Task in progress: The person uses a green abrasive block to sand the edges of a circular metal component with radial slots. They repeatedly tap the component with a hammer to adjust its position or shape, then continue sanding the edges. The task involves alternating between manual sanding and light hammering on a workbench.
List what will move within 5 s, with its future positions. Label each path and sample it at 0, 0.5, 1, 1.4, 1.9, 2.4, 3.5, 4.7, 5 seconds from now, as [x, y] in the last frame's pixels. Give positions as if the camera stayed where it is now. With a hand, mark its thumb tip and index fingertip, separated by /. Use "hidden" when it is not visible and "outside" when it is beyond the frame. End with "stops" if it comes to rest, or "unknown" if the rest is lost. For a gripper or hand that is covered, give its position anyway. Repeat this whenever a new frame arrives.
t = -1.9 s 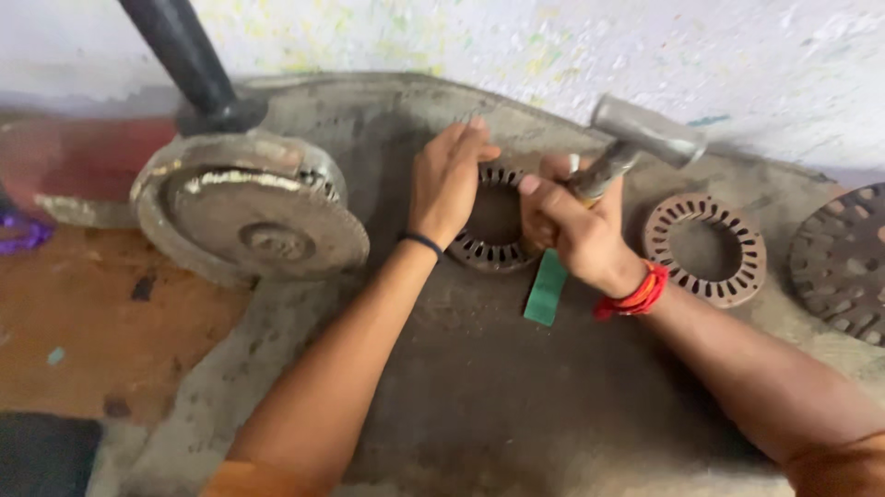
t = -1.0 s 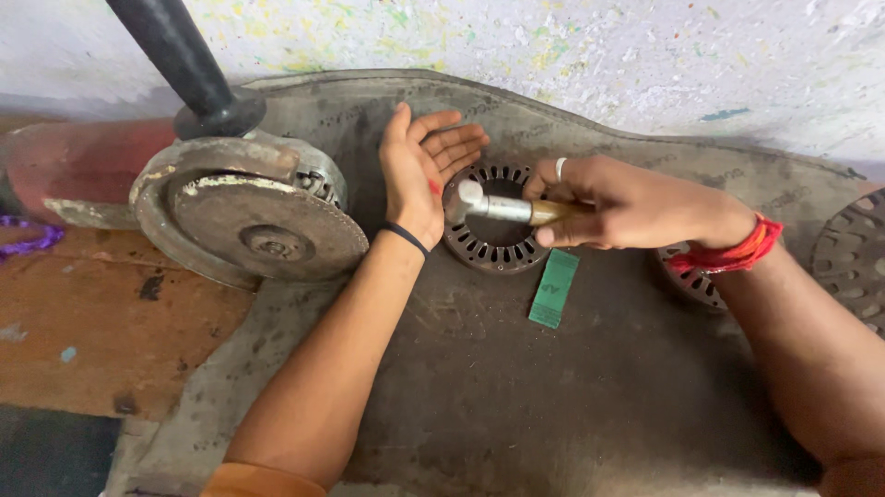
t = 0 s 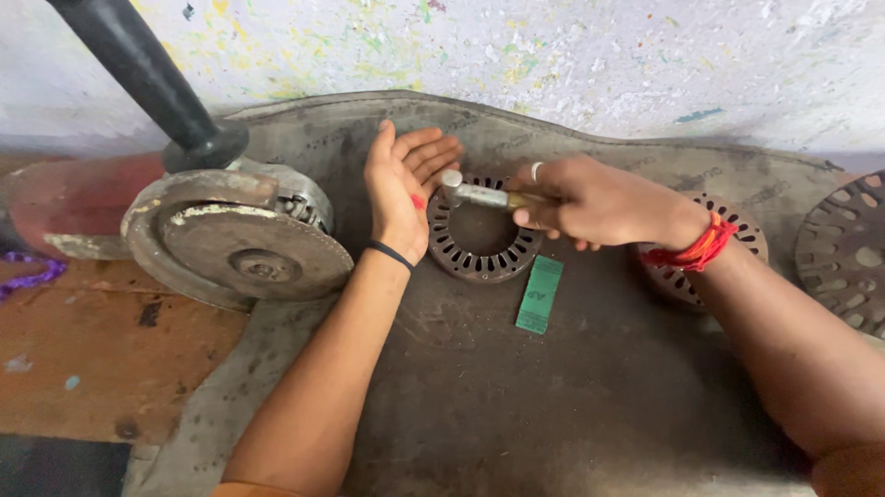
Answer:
wooden-handled hammer: [532, 206] [532, 208] [534, 210] [665, 185] [695, 246] stops
green abrasive strip: [539, 294] [539, 294] [539, 294] [539, 294] [539, 294] [539, 294] [534, 312] [465, 261] [472, 267]
left hand: [381, 126]/[438, 133] [383, 125]/[439, 133] [381, 126]/[436, 132] [422, 135]/[448, 143] [465, 163]/[465, 156] [463, 163]/[463, 155] [456, 160]/[458, 154] [434, 138]/[452, 149] [433, 138]/[451, 149]
right hand: [510, 210]/[505, 200] [515, 221]/[472, 187] [519, 222]/[483, 192] [641, 206]/[627, 189] [486, 253]/[481, 241] [477, 243]/[478, 239] [546, 282]/[530, 294] [458, 317]/[446, 249] [464, 331]/[455, 255]

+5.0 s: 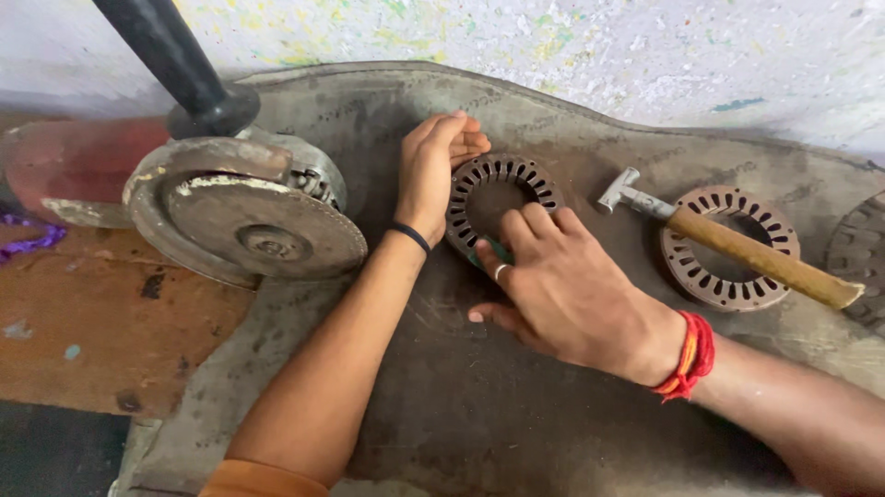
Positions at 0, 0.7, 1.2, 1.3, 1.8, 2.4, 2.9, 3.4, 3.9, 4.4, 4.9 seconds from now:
green abrasive strip: [492, 253] [490, 239] [493, 236] [497, 243] [491, 243] [496, 234] [495, 237] [502, 242] [519, 254] [520, 251] [502, 241]
right hand: [481, 318]/[475, 239] [472, 307]/[470, 221] [468, 319]/[473, 220] [477, 327]/[478, 225] [473, 324]/[475, 220] [471, 317]/[473, 217] [473, 316]/[475, 217] [486, 339]/[475, 227] [507, 358]/[479, 234] [522, 364]/[483, 235] [511, 358]/[478, 232]

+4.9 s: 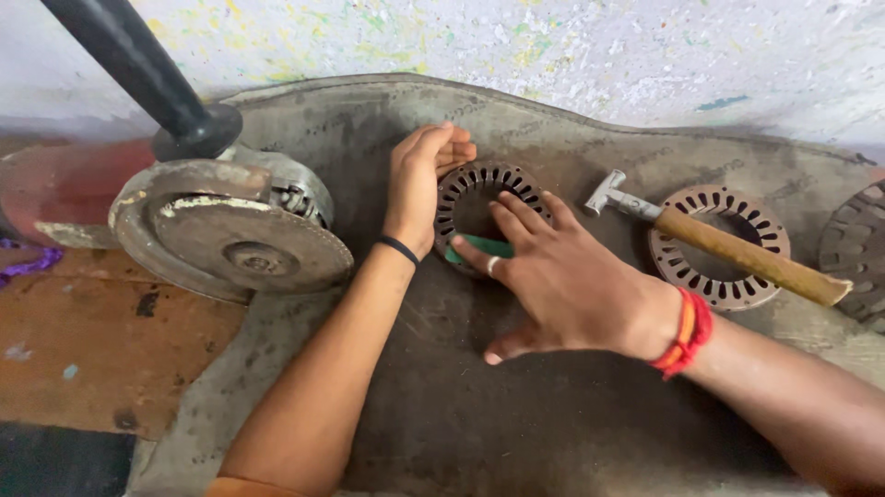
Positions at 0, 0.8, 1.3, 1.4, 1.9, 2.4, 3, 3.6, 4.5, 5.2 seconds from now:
green abrasive strip: [483, 250] [470, 239] [479, 241] [475, 235] [478, 236] [476, 243] [475, 235] [475, 236] [482, 250] [491, 267]
right hand: [499, 365]/[464, 240] [489, 376]/[451, 232] [477, 363]/[449, 225] [482, 364]/[449, 224] [476, 359]/[450, 223] [472, 366]/[450, 225] [471, 372]/[453, 225] [475, 371]/[452, 221] [479, 378]/[456, 230] [494, 298]/[471, 242]

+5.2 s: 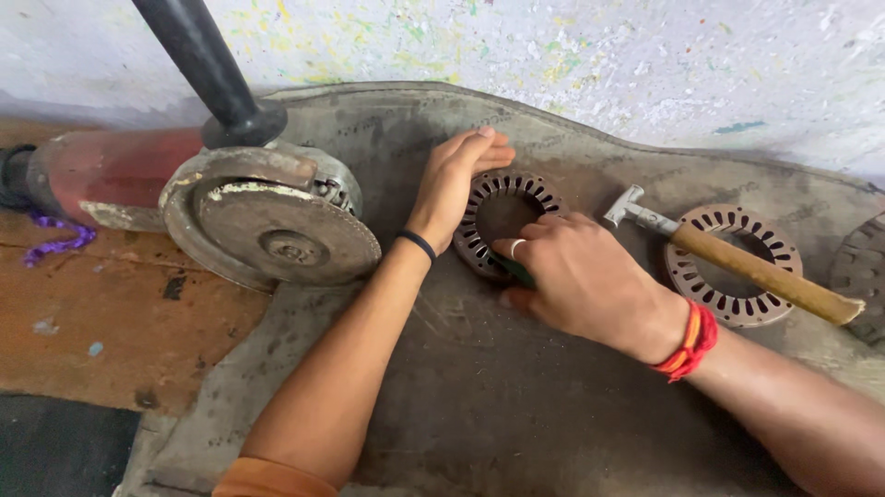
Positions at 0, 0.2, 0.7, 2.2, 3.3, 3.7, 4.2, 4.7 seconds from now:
green abrasive strip: [514, 269] [518, 264] [518, 267] [479, 250] [476, 245] [492, 259] [486, 235] [490, 204]
slotted metal ring: [509, 224] [507, 226] [523, 241] stops
left hand: [483, 130]/[502, 141] [494, 135]/[504, 145] [497, 151]/[498, 155] [483, 143]/[496, 157] [483, 140]/[498, 155] [485, 137]/[500, 151] [480, 136]/[495, 149] [467, 128]/[485, 141]
right hand: [516, 300]/[496, 244] [535, 286]/[501, 247] [532, 274]/[496, 257] [486, 440]/[463, 278] [472, 428]/[467, 265] [466, 443]/[467, 273] [464, 417]/[464, 254] [472, 335]/[477, 210]

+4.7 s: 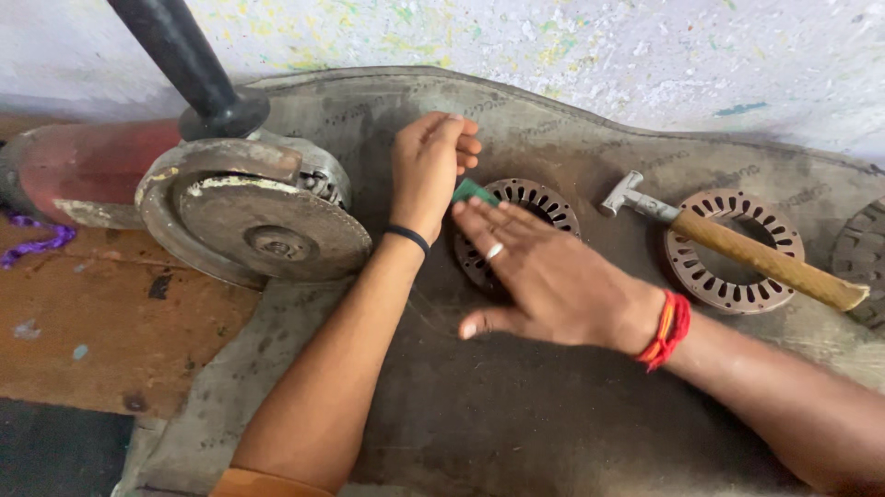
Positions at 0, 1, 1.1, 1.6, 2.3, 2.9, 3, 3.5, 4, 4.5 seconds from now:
green abrasive strip: [478, 197] [503, 173] [493, 190] [484, 186] [470, 202] [474, 200] [475, 197] [463, 224] [502, 172] [462, 240]
left hand: [454, 118]/[473, 132] [447, 115]/[469, 131] [447, 116]/[468, 132] [446, 120]/[468, 135] [449, 117]/[470, 134] [450, 120]/[471, 136] [449, 121]/[470, 137] [448, 117]/[469, 132] [450, 118]/[471, 133] [508, 164]/[501, 142]
right hand: [463, 334]/[466, 204] [469, 299]/[510, 166] [459, 334]/[491, 190] [463, 310]/[485, 188] [448, 347]/[473, 212] [451, 350]/[477, 207] [457, 320]/[489, 191] [444, 358]/[475, 217] [460, 304]/[504, 188] [478, 278]/[461, 236]

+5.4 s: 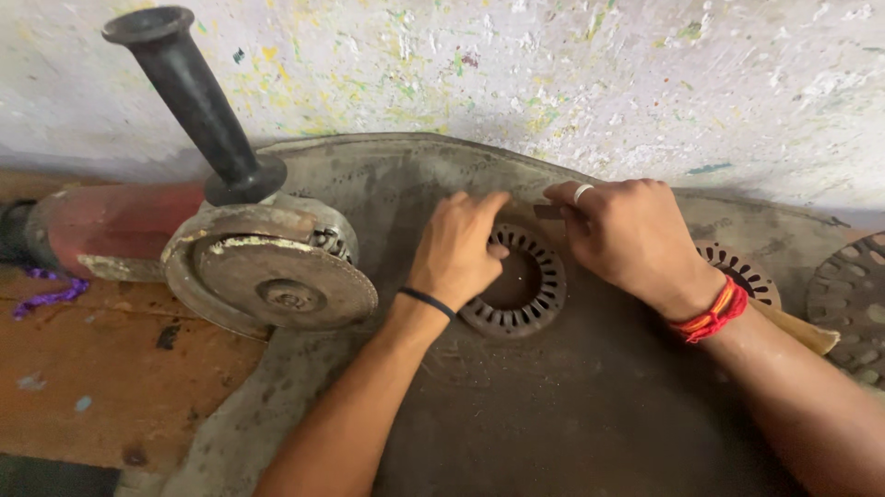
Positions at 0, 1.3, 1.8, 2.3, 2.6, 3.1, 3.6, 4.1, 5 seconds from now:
green abrasive strip: [553, 211] [536, 275] [546, 285] [557, 294] [554, 293] [534, 322] [537, 314] [528, 311] [521, 329]
slotted metal ring: [507, 277] [486, 276] [484, 276] [493, 292] [498, 290] [497, 292] [501, 289] stops
left hand: [501, 246]/[503, 195] [499, 249]/[497, 222] [498, 245]/[502, 220] [508, 242]/[519, 218] [521, 241]/[522, 221] [521, 240]/[521, 225] [528, 231]/[522, 228] [530, 225]/[525, 222] [535, 260]/[526, 235]
right hand: [567, 213]/[552, 197] [518, 336]/[533, 266] [504, 360]/[537, 262] [590, 334]/[540, 281] [594, 340]/[547, 301] [542, 342]/[536, 305] [510, 411]/[537, 310] [510, 428]/[531, 314] [501, 439]/[514, 332]

